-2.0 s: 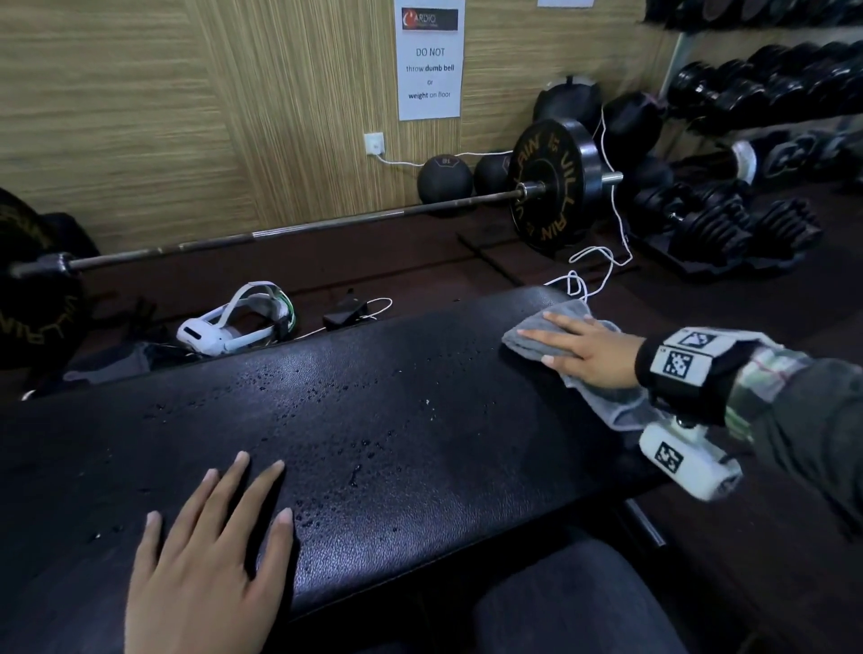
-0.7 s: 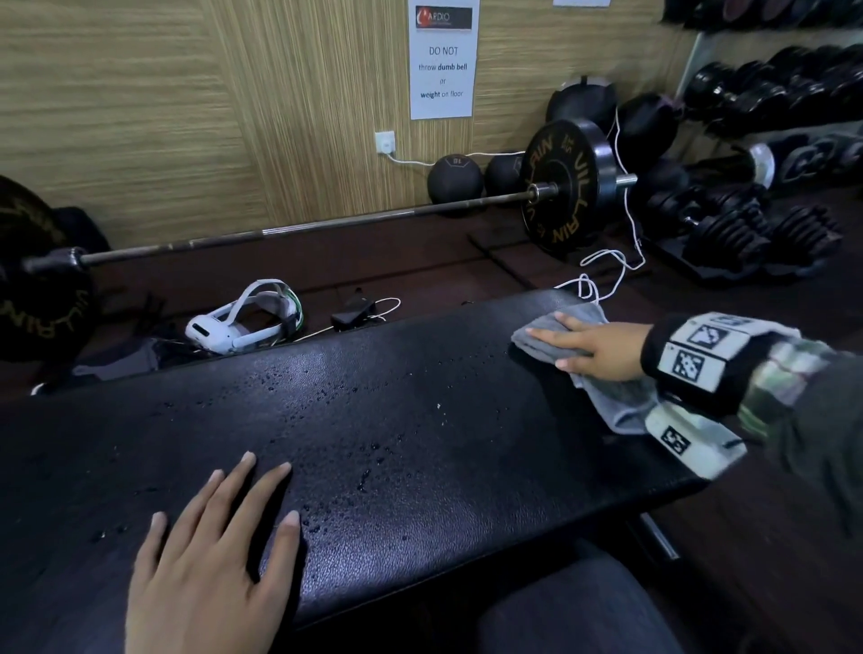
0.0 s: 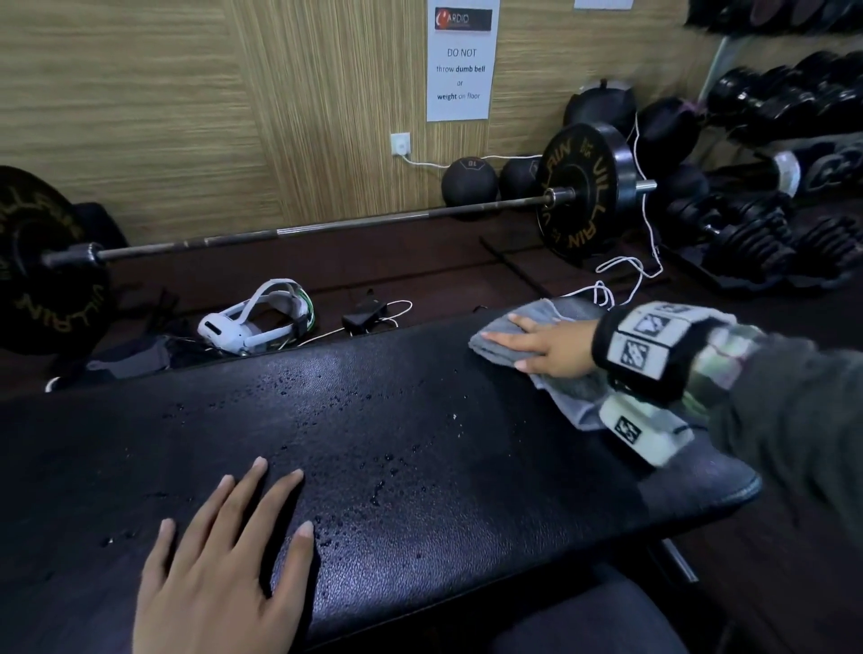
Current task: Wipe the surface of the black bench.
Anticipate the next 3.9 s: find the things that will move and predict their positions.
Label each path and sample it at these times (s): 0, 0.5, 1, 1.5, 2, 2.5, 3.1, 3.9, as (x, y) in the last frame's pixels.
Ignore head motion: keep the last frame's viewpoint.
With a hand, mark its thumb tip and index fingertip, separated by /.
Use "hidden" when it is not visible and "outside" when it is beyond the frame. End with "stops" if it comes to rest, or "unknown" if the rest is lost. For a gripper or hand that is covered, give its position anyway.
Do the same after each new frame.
gray cleaning cloth: (539, 351) (607, 355) (587, 325) (542, 327) (621, 361) (458, 349) (488, 333) (459, 348)
right hand: (515, 361)/(486, 332) (581, 357)/(557, 315) (563, 326)/(541, 287) (519, 330)/(496, 298) (596, 360)/(571, 321) (440, 356)/(409, 328) (469, 333)/(436, 305) (445, 352)/(406, 328)

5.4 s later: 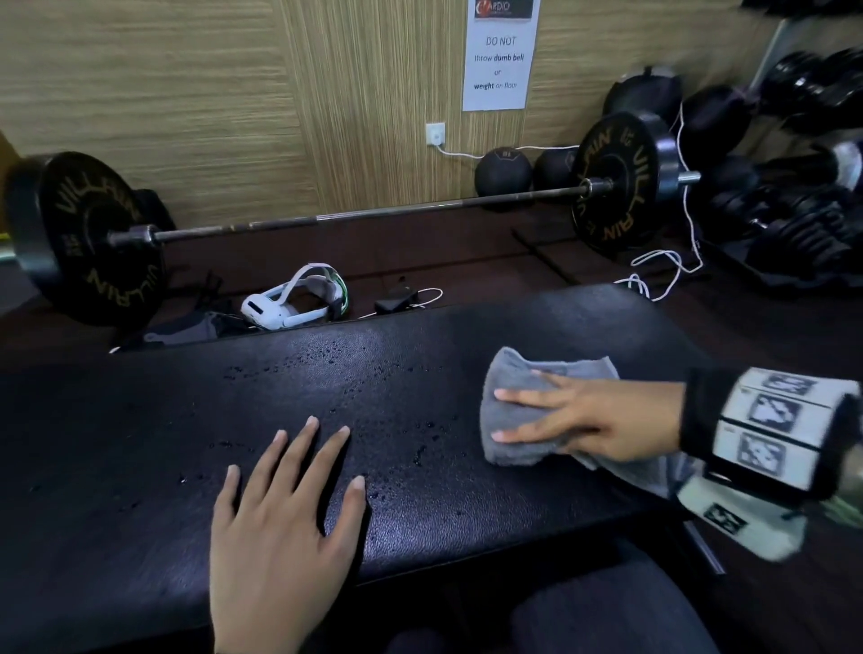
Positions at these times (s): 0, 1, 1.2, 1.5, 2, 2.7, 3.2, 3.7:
gray cleaning cloth: (556, 411) (551, 389) (519, 451) (617, 446) (594, 484) (585, 493) (523, 503) (580, 475)
left hand: (358, 489)/(348, 439) (357, 489)/(344, 441) (358, 490)/(345, 440) (358, 490)/(344, 440) (356, 491)/(344, 438) (357, 491)/(344, 438) (359, 487)/(345, 438) (386, 463)/(361, 409)
right hand: (554, 436)/(494, 425) (542, 409)/(487, 387) (513, 480)/(452, 465) (614, 471)/(557, 460) (621, 540)/(553, 526) (588, 539)/(548, 555) (523, 553)/(476, 568) (528, 543)/(507, 472)

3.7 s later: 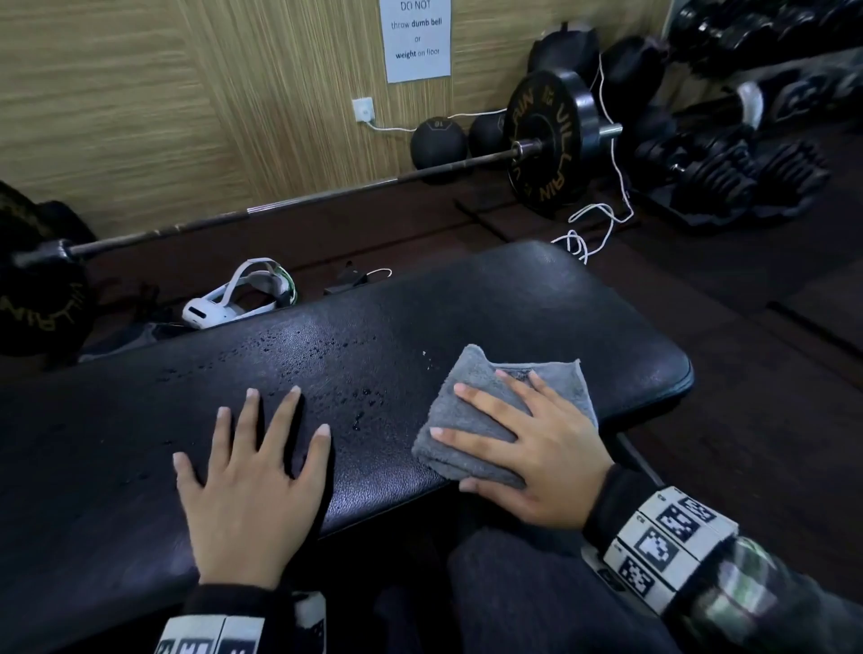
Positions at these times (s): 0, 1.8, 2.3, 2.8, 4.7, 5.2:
gray cleaning cloth: (502, 415) (603, 410) (662, 385) hidden hidden hidden
left hand: (324, 436)/(298, 391) (327, 434)/(292, 389) (313, 442)/(291, 407) unknown
right hand: (462, 482)/(438, 424) (570, 387)/(651, 369) (648, 356)/(677, 324) unknown

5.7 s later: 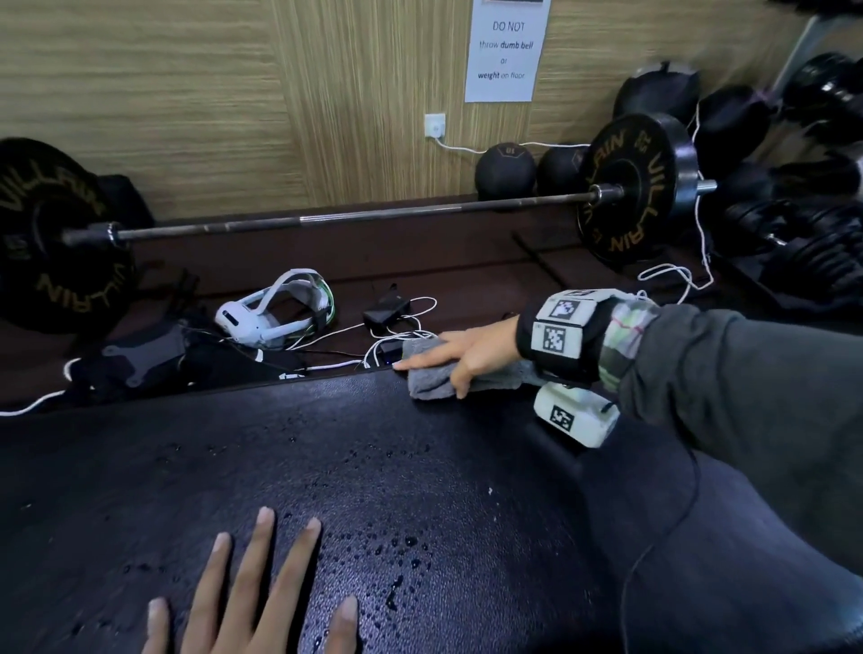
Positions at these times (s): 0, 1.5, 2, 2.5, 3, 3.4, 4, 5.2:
gray cleaning cloth: hidden (370, 395) (435, 395) (398, 473) (347, 452) (431, 434) (420, 617) (288, 591)

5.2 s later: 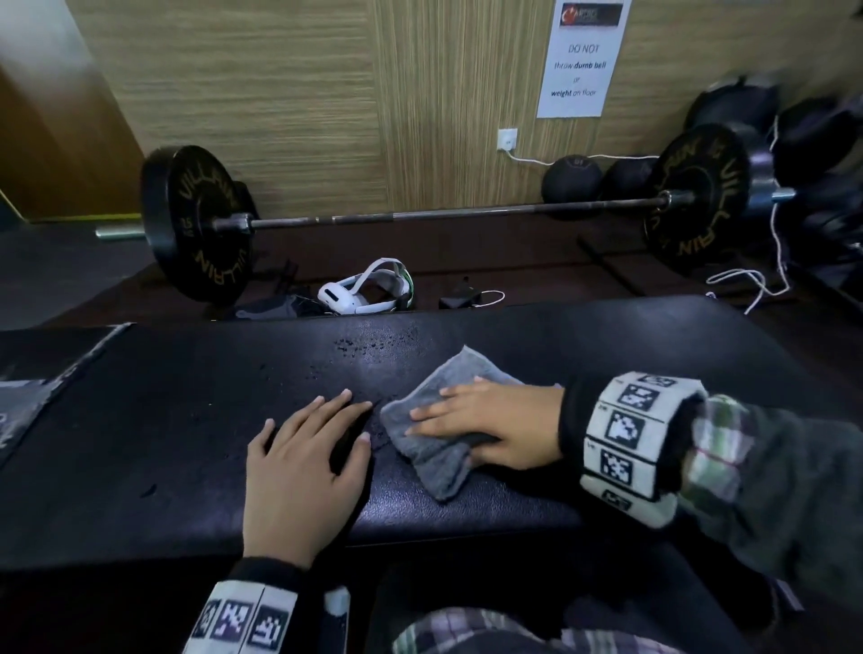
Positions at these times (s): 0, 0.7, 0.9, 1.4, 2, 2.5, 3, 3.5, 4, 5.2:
gray cleaning cloth: (448, 421) (525, 430) (518, 430) (414, 506) (383, 484) (389, 431) (470, 437) (393, 404) (446, 328) (385, 321)
left hand: (363, 441)/(370, 410) (351, 442)/(357, 416) (265, 450)/(271, 414) (253, 458)/(264, 418) (252, 457)/(257, 414) (257, 459)/(244, 422) (256, 460)/(245, 429) (226, 428)/(216, 397) stops
right hand: (464, 455)/(406, 423) (476, 462)/(477, 414) (465, 448)/(473, 406) (389, 577)/(354, 502) (348, 541)/(329, 480) (351, 484)/(342, 428) (456, 503)/(431, 434) (380, 461)/(346, 401) (428, 357)/(425, 325) (370, 352)/(363, 308)

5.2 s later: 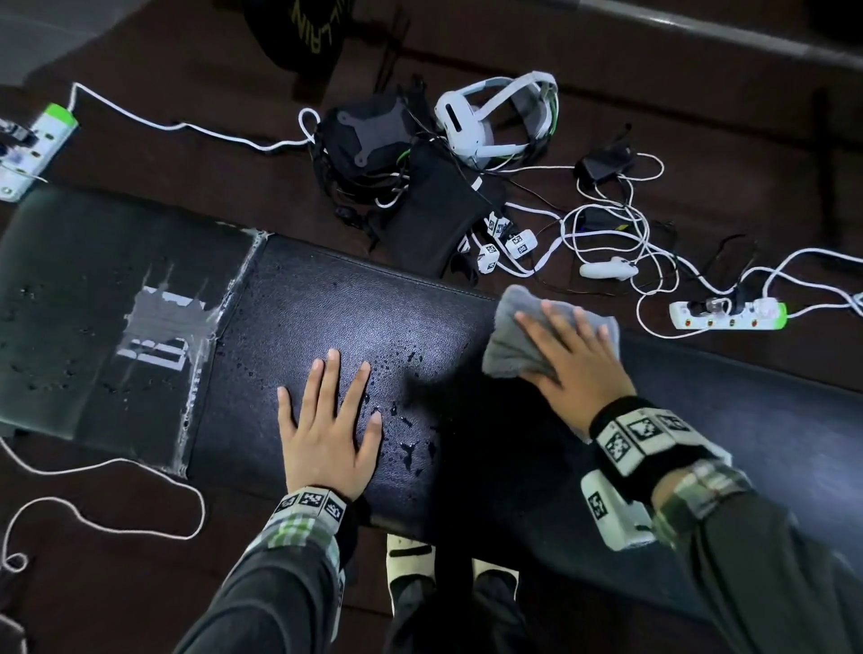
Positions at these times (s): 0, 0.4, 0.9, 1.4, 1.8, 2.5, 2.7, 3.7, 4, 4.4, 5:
gray cleaning cloth: (547, 338) (587, 339) (589, 338) (531, 327) (610, 350) (635, 377) (605, 451) (495, 452) (447, 505) (498, 463) (497, 498)
left hand: (374, 413)/(360, 365) (373, 413)/(359, 365) (373, 413)/(359, 366) (373, 414)/(359, 365) (373, 413)/(360, 366) (374, 412)/(361, 364) (374, 413)/(362, 364) (305, 427)/(307, 378) stops
right hand: (519, 368)/(526, 308) (553, 350)/(556, 301) (568, 318)/(557, 302) (481, 330)/(493, 286) (566, 335)/(577, 304) (574, 398)/(592, 334) (546, 473)/(564, 401) (429, 469)/(465, 395) (412, 572)/(381, 502) (446, 485)/(452, 415) (455, 532)/(439, 460)

